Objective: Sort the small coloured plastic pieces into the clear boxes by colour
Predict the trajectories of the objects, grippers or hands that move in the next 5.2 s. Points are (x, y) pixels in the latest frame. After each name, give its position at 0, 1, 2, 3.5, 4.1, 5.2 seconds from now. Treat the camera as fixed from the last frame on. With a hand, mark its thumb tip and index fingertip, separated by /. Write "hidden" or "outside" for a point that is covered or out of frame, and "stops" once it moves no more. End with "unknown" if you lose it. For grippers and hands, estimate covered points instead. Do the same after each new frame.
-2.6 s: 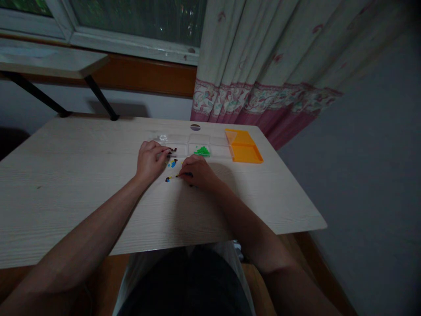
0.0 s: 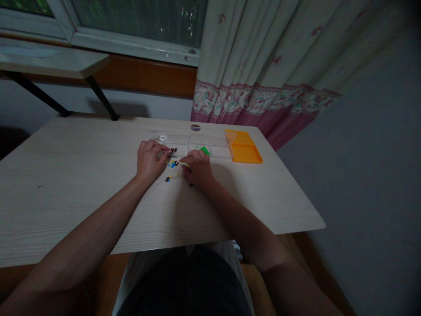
left hand: (169, 150)/(168, 150) (169, 151)/(168, 150) (176, 158)/(179, 155) (169, 151)/(169, 150) (167, 150)/(168, 149) (169, 152)/(171, 150)
right hand: (183, 166)/(180, 161) (182, 166)/(181, 167) (184, 160)/(182, 161) (176, 169)/(176, 167) stops

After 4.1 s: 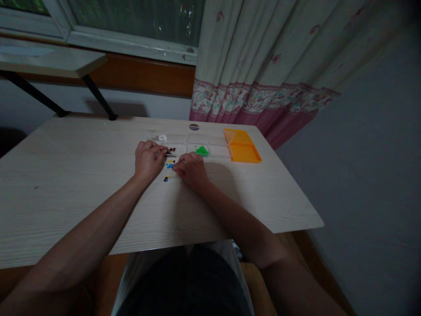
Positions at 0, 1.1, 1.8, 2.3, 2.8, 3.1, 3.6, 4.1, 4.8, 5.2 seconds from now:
left hand: (166, 150)/(166, 148) (167, 151)/(170, 149) (169, 152)/(171, 150) (173, 156)/(176, 154) (178, 161)/(179, 158) (178, 160)/(179, 159) (169, 151)/(169, 152) (166, 149)/(166, 149) (163, 150)/(166, 147) (178, 161)/(181, 157)
right hand: (173, 170)/(174, 167) (176, 169)/(175, 169) (170, 173)/(169, 174) (179, 162)/(179, 163) (181, 158)/(179, 160) (181, 158)/(178, 160) (179, 167)/(175, 160) (178, 167)/(175, 163) (179, 165)/(179, 166) (181, 155)/(182, 160)

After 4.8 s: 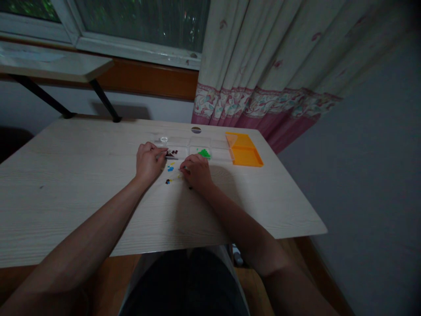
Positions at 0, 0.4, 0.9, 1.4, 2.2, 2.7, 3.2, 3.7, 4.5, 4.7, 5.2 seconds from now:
small dark brown plastic piece: (180, 169) (183, 160) (182, 161) (173, 154) hidden hidden hidden hidden hidden hidden hidden
left hand: (165, 152)/(168, 150) (180, 164)/(183, 159) (182, 164)/(182, 162) (172, 154)/(173, 154) (169, 152)/(169, 152) (169, 152)/(169, 152) (168, 153)/(169, 151) (167, 153)/(170, 151) (183, 166)/(184, 164) (180, 162)/(179, 160) (169, 154)/(168, 151)
right hand: (181, 168)/(181, 169) (183, 158)/(184, 162) (182, 160)/(182, 163) (187, 168)/(187, 169) (190, 172)/(188, 172) (189, 173)/(188, 171) (190, 170)/(188, 170) (188, 166)/(187, 169) (184, 163)/(185, 167) (188, 160)/(189, 164) (192, 159)/(190, 161)

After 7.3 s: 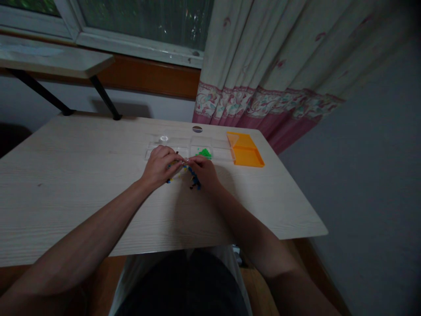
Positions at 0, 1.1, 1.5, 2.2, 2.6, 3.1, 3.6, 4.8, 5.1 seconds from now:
small dark brown plastic piece: (169, 181) (169, 181) (168, 178) (183, 161) (175, 155) hidden hidden hidden hidden
small dark brown plastic piece: (168, 183) (168, 183) (168, 183) (168, 183) (168, 183) (166, 182) (174, 176) (184, 161) (178, 157)
left hand: (182, 163)/(182, 160) (168, 152)/(167, 151) (168, 151)/(169, 150) (181, 163)/(182, 159) (175, 155)/(175, 154) (171, 153)/(169, 152) (170, 153)/(169, 151) (181, 163)/(183, 161) (177, 158)/(177, 155)
right hand: (186, 158)/(184, 164) (171, 181)/(169, 180) (170, 179)/(170, 178) (183, 161)/(181, 162) (176, 170)/(175, 170) (168, 184)/(167, 181) (176, 178)/(174, 177) (182, 159)/(182, 164) (185, 162)/(183, 164)

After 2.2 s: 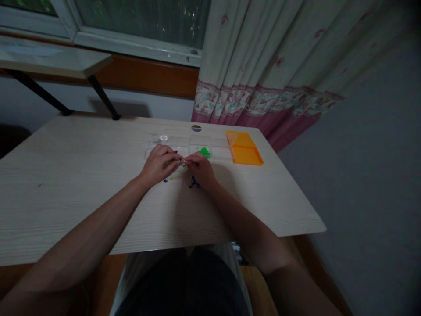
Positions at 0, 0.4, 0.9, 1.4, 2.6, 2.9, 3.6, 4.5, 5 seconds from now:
small dark brown plastic piece: (182, 160) (174, 154) hidden hidden hidden hidden hidden hidden hidden
small dark brown plastic piece: (165, 181) (165, 181) (165, 181) (173, 175) (183, 160) (177, 156) hidden hidden hidden
left hand: (180, 162)/(182, 158) (174, 154)/(174, 153) (170, 152)/(169, 151) (169, 152)/(168, 151) (181, 162)/(182, 160) (176, 157)/(176, 154) (168, 152)/(169, 150) (180, 162)/(183, 156) (183, 165)/(185, 161)
right hand: (182, 160)/(180, 162) (175, 169)/(175, 169) (168, 182)/(166, 180) (175, 177)/(174, 176) (182, 158)/(181, 163) (185, 160)/(183, 163) (195, 177)/(192, 177) (190, 162)/(189, 163) (187, 162)/(185, 164)

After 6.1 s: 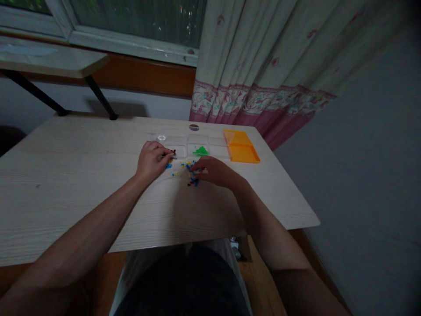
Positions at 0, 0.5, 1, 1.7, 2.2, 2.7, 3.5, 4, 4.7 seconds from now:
small dark brown plastic piece: (189, 184) (186, 177) (185, 172) (186, 167) (193, 163) (187, 162) (172, 153) hidden hidden
left hand: (172, 154)/(172, 154) (172, 154)/(171, 154) (174, 155)/(172, 156) (168, 152)/(168, 153) (166, 151)/(168, 149) (184, 167)/(187, 162) (170, 154)/(169, 153) stops
right hand: (196, 176)/(190, 172) (184, 178)/(190, 161) (188, 175)/(187, 169) (187, 171)/(186, 170) (193, 162)/(192, 163) (187, 162)/(188, 166) (192, 168)/(192, 168) (190, 173)/(190, 172) (191, 172)/(190, 172)

